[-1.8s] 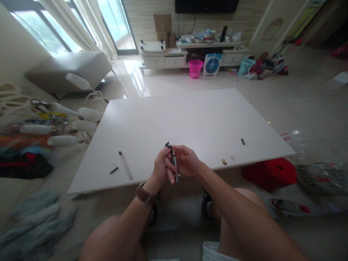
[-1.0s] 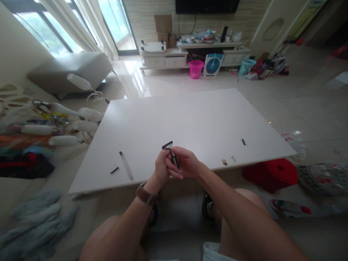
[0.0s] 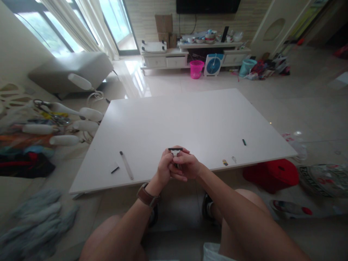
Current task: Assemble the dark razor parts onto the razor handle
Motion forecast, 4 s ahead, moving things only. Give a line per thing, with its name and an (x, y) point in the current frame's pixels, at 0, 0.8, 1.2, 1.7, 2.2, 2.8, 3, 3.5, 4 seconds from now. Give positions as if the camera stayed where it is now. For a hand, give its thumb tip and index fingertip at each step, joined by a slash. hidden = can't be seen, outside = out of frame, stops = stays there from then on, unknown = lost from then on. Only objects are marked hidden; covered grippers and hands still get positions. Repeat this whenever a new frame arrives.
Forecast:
silver and black razor handle: (176, 160) (178, 161) (177, 165) (178, 165) (181, 165) (188, 172) (187, 168) (181, 153) (180, 153)
dark razor blade cartridge: (175, 149) (177, 147) (176, 150) (178, 151) (181, 153) (187, 162) (186, 159) (179, 136) (183, 135)
right hand: (174, 160)/(172, 161) (181, 157)/(174, 166) (181, 166)/(174, 168) (179, 173)/(174, 170) (178, 180)/(178, 175) (178, 198)/(184, 185) (177, 195)/(184, 182) (174, 144)/(175, 148) (175, 138)/(176, 145)

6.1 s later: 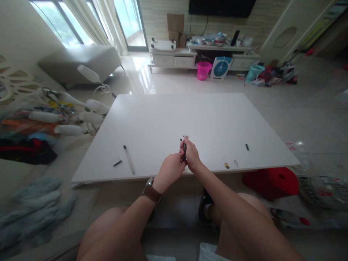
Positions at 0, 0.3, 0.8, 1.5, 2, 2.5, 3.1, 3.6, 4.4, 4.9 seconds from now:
silver and black razor handle: (184, 151) (183, 150) (164, 140) (158, 139) (159, 138) (163, 136) (177, 140) (177, 140) (178, 138) (176, 137)
dark razor blade cartridge: (184, 138) (186, 136) (183, 142) (176, 149) (175, 160) (178, 139) (182, 136) (176, 139) stops
left hand: (185, 161)/(186, 164) (186, 158)/(187, 161) (169, 138)/(169, 140) (162, 136)/(164, 137) (164, 136)/(165, 137) (168, 134)/(169, 138) (180, 146)/(181, 143) (180, 141)/(182, 141) (180, 140)/(180, 145) (178, 138)/(180, 141)
right hand: (185, 137)/(181, 146) (184, 139)/(177, 145) (187, 143)/(183, 140) (175, 153)/(176, 151) (178, 162)/(174, 161) (178, 139)/(181, 137) (186, 135)/(189, 135) (179, 139)/(183, 141) (180, 139)/(183, 140) (177, 140)/(180, 141)

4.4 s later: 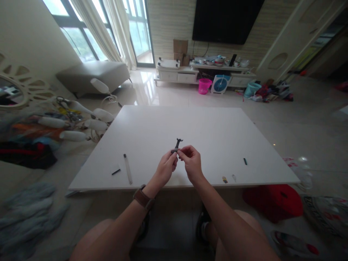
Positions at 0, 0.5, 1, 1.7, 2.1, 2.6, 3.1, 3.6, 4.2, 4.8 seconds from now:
dark razor blade cartridge: (175, 151) (173, 150) (186, 142) (175, 150) (176, 150) (173, 151) (178, 148) (176, 150) (183, 147) (183, 147)
left hand: (179, 152)/(178, 157) (177, 151)/(179, 153) (174, 153)/(177, 148) (175, 151)/(176, 147) (179, 153)/(180, 151) stops
right hand: (178, 151)/(181, 152) (176, 152)/(179, 153) (188, 145)/(188, 141) (178, 153)/(178, 151) (179, 151)/(177, 150) (178, 154)/(174, 154) (181, 151)/(177, 152) (182, 151)/(178, 152) (187, 149)/(184, 152) (187, 149)/(185, 151)

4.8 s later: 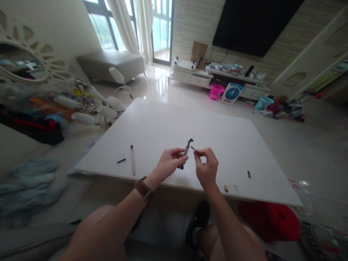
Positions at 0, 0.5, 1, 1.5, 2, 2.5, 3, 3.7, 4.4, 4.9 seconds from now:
dark razor blade cartridge: (193, 148) (188, 151) (189, 151) (191, 149) (188, 152) (187, 154) (188, 153) (191, 150) (190, 150) (187, 151)
left hand: (191, 156)/(187, 151) (193, 161)/(187, 154) (194, 161)/(188, 155) (193, 160)/(189, 155) (190, 164)/(190, 159) (191, 162)/(189, 158) (193, 162)/(190, 157) (193, 162)/(189, 156) (192, 158)/(188, 152) (190, 161)/(189, 152)
right hand: (197, 151)/(195, 153) (192, 154)/(190, 157) (193, 155)/(191, 158) (193, 153)/(193, 152) (191, 154)/(190, 155) (189, 155)/(189, 157) (190, 155)/(190, 156) (194, 151)/(194, 152) (193, 153)/(192, 152) (191, 155)/(187, 156)

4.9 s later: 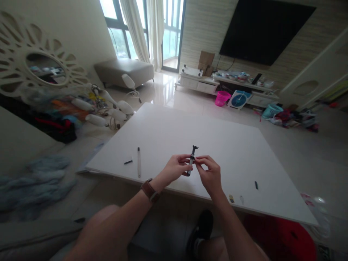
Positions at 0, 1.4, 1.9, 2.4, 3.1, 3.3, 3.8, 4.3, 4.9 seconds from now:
dark razor blade cartridge: (193, 157) (196, 158) (198, 156) (197, 159) (192, 161) (193, 160) (195, 159) (190, 164) (194, 159)
right hand: (197, 162)/(193, 162) (201, 162)/(198, 164) (200, 161)/(200, 158) (199, 161)/(197, 159) (197, 163)/(192, 165) (198, 162)/(193, 166) (200, 162)/(197, 165) (194, 164)/(193, 171) (199, 162)/(196, 167)

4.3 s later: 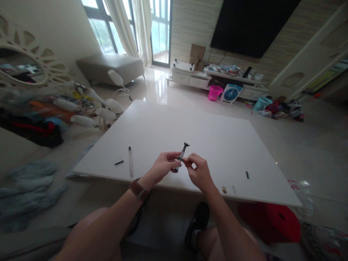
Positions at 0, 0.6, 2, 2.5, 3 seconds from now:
silver and black razor handle: (181, 157) (184, 158) (179, 152) (186, 156) (169, 146)
dark razor blade cartridge: (181, 159) (185, 155) (184, 159) (155, 171) hidden
left hand: (185, 163)/(184, 155) (188, 164)/(188, 159) (182, 158)/(181, 150) (190, 160)/(187, 152) (171, 152)/(171, 144)
right hand: (185, 159)/(184, 167) (190, 157)/(187, 163) (185, 160)/(185, 159) (161, 161)/(163, 161) unknown

